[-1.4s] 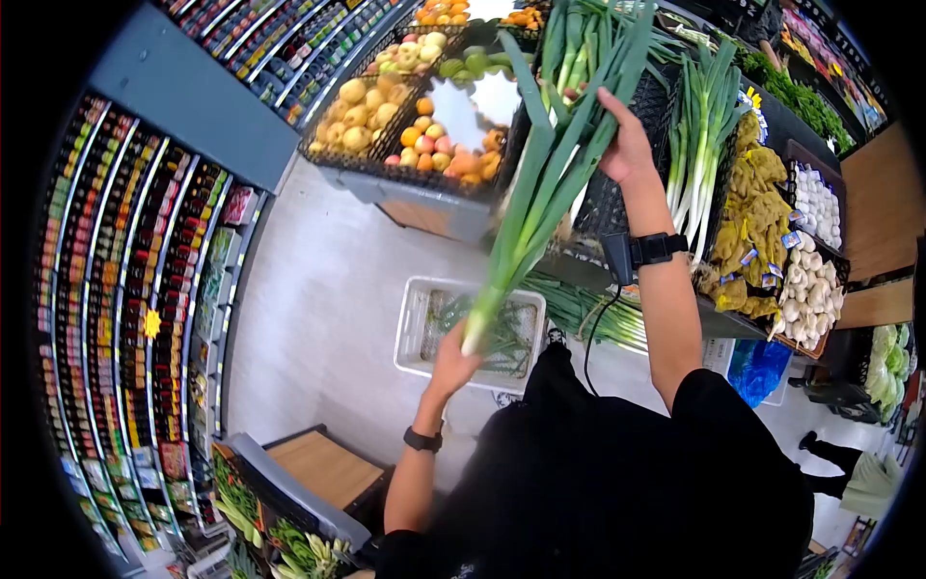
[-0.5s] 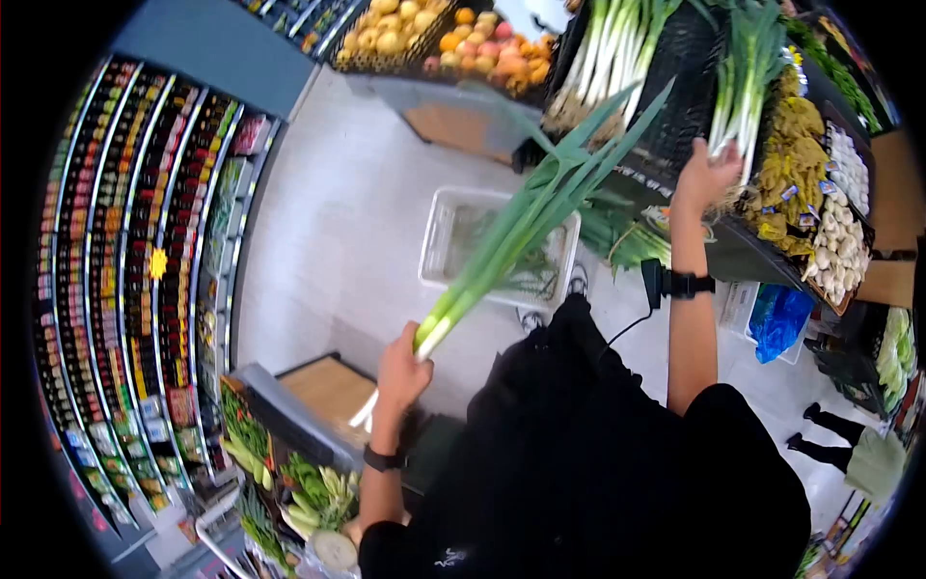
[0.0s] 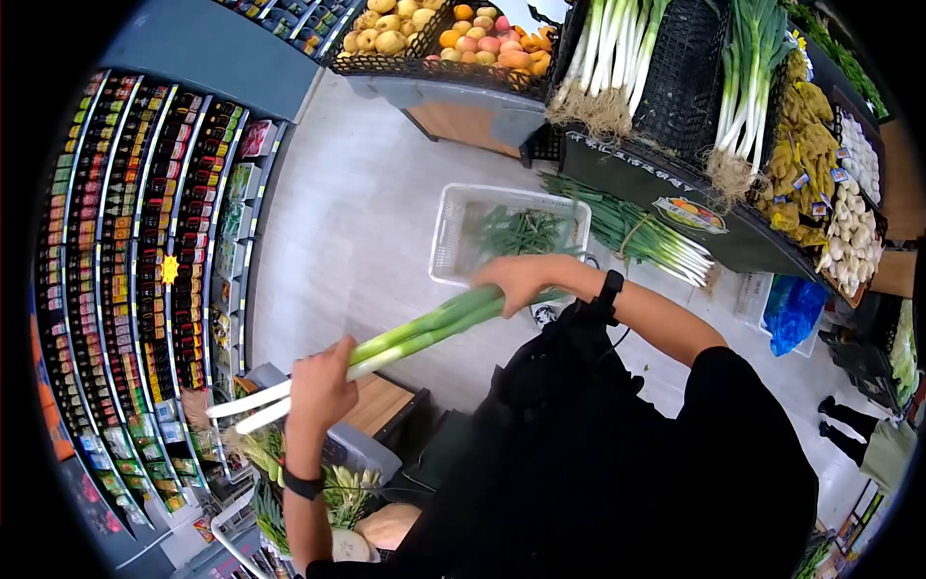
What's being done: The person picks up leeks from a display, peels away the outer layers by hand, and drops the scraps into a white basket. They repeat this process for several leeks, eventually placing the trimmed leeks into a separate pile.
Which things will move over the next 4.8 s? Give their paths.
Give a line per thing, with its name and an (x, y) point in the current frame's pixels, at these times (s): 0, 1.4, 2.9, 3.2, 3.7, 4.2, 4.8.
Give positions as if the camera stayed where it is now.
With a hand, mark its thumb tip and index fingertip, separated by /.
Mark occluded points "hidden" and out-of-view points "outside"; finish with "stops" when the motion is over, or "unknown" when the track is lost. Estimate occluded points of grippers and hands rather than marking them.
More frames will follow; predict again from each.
pair of long leeks: (420, 333) (449, 305) (332, 292) (326, 264) (318, 296) (326, 305) (265, 372)
left hand: (343, 373)/(346, 350) (354, 343)/(349, 336) (411, 176)/(371, 165) (335, 223)/(328, 238) (398, 329)/(381, 322) (386, 343)/(368, 354) (217, 287)/(207, 307)
right hand: (509, 315)/(481, 296) (593, 259)/(582, 236) (386, 195)/(365, 171) (326, 292)/(362, 260) (411, 391)/(443, 347) (481, 395)/(496, 358) (456, 318)/(421, 227)

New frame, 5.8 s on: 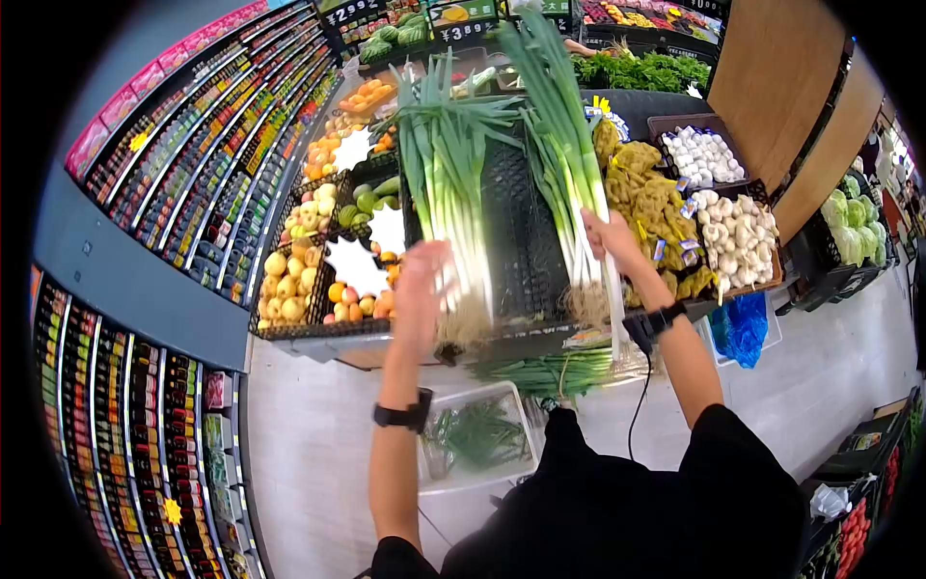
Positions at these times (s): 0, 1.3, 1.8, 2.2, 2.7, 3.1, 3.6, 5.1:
pair of long leeks: (576, 166) (573, 175) (573, 172) (567, 176) (567, 176) (567, 176) (567, 176) (572, 121)
left hand: (419, 255)/(434, 237) (584, 282)/(565, 258) (579, 273)/(557, 247) (569, 255)/(546, 232) (563, 241)/(552, 219) (483, 229)/(463, 209) (492, 202)/(476, 182) (568, 56)/(552, 49)
right hand: (583, 207)/(592, 223) (567, 190)/(575, 171) (561, 178)/(584, 166) (560, 142)/(586, 134) (550, 126)/(575, 113) (550, 133)/(575, 121) (536, 103)/(568, 91) (554, 35)/(554, 22)

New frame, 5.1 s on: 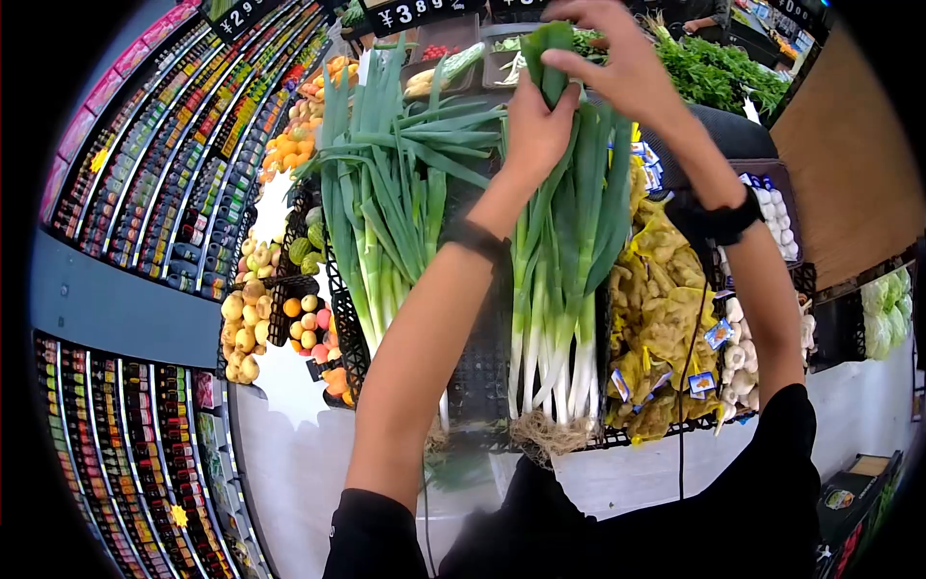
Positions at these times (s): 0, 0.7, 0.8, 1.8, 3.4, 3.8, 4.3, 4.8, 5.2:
pair of long leeks: (567, 246) (571, 271) (571, 264) (561, 282) hidden hidden hidden hidden hidden
long leek with roots: hidden hidden hidden hidden (314, 478) (434, 293) (397, 378) (366, 551) outside
left hand: (583, 86)/(550, 64) (568, 93)/(560, 89) (567, 91)/(558, 85) (496, 231)/(490, 208) outside (351, 484)/(351, 481) (389, 478)/(375, 438) outside/(329, 564) outside
right hand: (553, 48)/(556, 13) (571, 87)/(570, 76) (572, 95)/(565, 82) (567, 262)/(586, 277) (350, 488)/(349, 470) (423, 323)/(439, 317) (394, 430)/(402, 414) (403, 568)/(407, 559) outside

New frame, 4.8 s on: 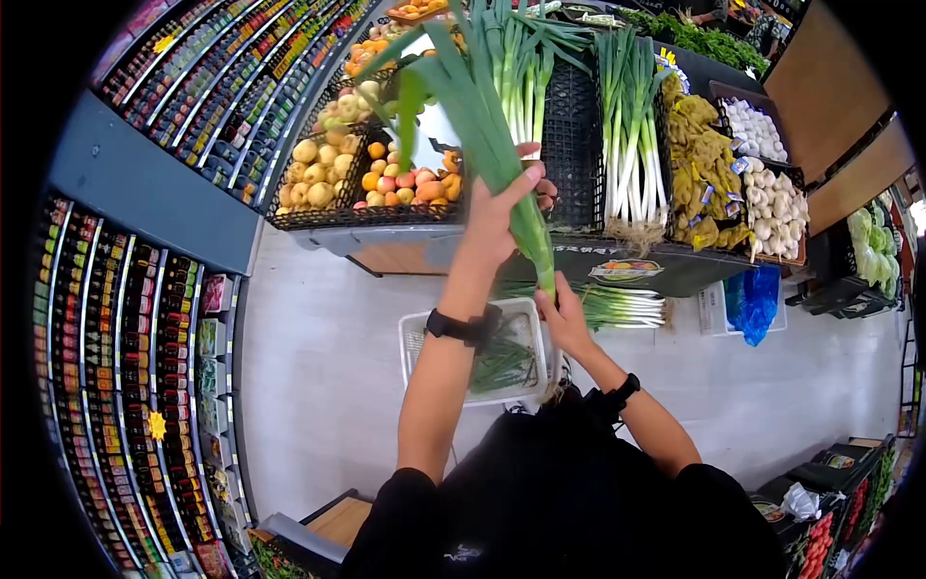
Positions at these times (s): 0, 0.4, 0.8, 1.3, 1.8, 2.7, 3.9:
long leek with roots: (524, 217) (488, 279) (408, 390) (438, 404) (395, 441) (367, 342) (642, 127)
left hand: (537, 172)/(534, 145) (522, 219)/(513, 201) (515, 321)/(506, 297) (464, 366)/(446, 352) (474, 449)/(457, 435) (202, 318)/(242, 334) (540, 145)/(520, 122)
right hand: (537, 289)/(539, 281) (515, 372)/(514, 355) (521, 313)/(463, 298) (463, 353)/(453, 345) (466, 466)/(478, 437) (432, 403)/(425, 377) (630, 148)/(643, 148)

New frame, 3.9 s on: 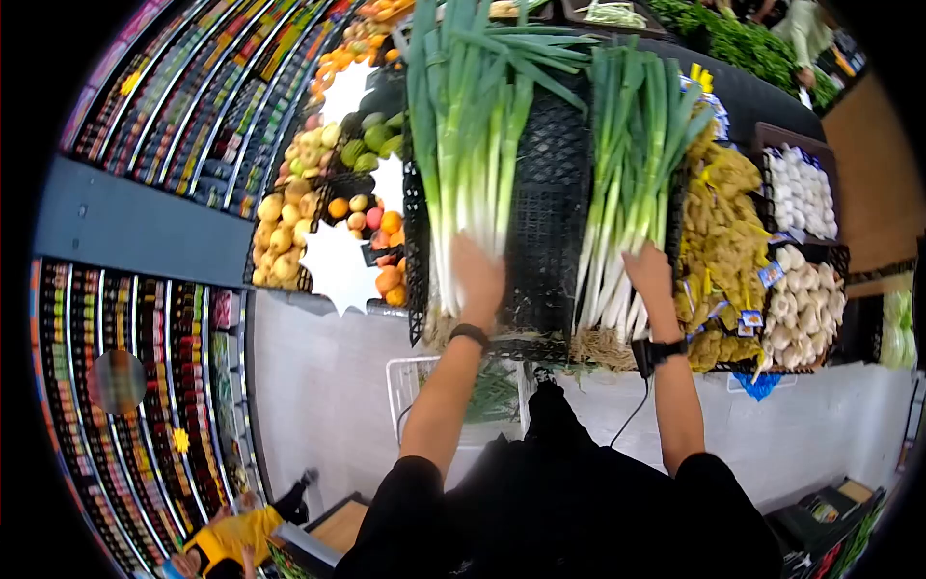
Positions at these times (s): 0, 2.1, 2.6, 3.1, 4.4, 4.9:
thick leafy leek: hidden (492, 304) (454, 361) (441, 385) (402, 423) (359, 464)
left hand: (494, 252)/(465, 227) (475, 434)/(470, 408) (474, 393)/(469, 335) (466, 404)/(474, 349) (413, 438)/(410, 419) (374, 473)/(371, 448)
right hand: (623, 248)/(642, 243) (504, 114)/(492, 107) (441, 344)/(376, 267) (425, 364)/(373, 296) (452, 403)/(444, 404) (492, 422)/(450, 396)

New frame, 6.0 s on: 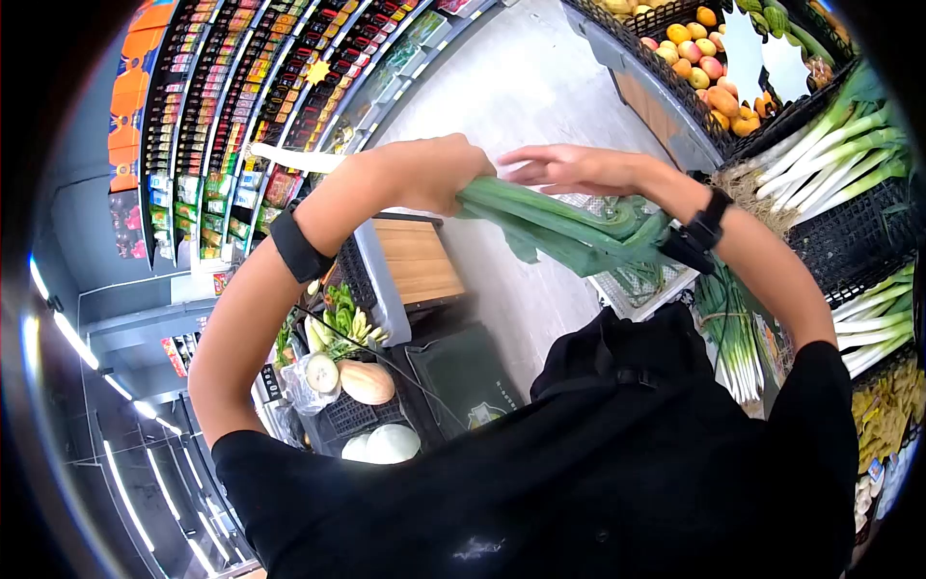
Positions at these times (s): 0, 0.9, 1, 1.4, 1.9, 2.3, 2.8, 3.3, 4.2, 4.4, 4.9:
thick leafy leek: (470, 195) (491, 199) (485, 206) (486, 220) (371, 249) (392, 240) (359, 250) (403, 227) (539, 144) (903, 276) (911, 311)
torn green leek tops: hidden hidden hidden hidden hidden hidden hidden (463, 230) (628, 243) (635, 244) (635, 244)
left hand: (451, 204)/(473, 188) (449, 206)/(463, 187) (441, 215)/(455, 199) (469, 252)/(484, 229) (402, 283)/(395, 212) (405, 209)/(405, 178) (376, 190)/(374, 185) (449, 245)/(432, 241) (180, 70)/outside outside (841, 208)/(848, 185)
right hand: (535, 169)/(506, 166) (637, 265)/(606, 246) (650, 262)/(631, 242) (549, 178)/(551, 168) (357, 204)/(344, 197) (385, 156)/(365, 156) (327, 161)/(316, 166) (453, 238)/(453, 230) (578, 281)/(600, 253) (825, 339)/(831, 331) (903, 294)/(895, 305)

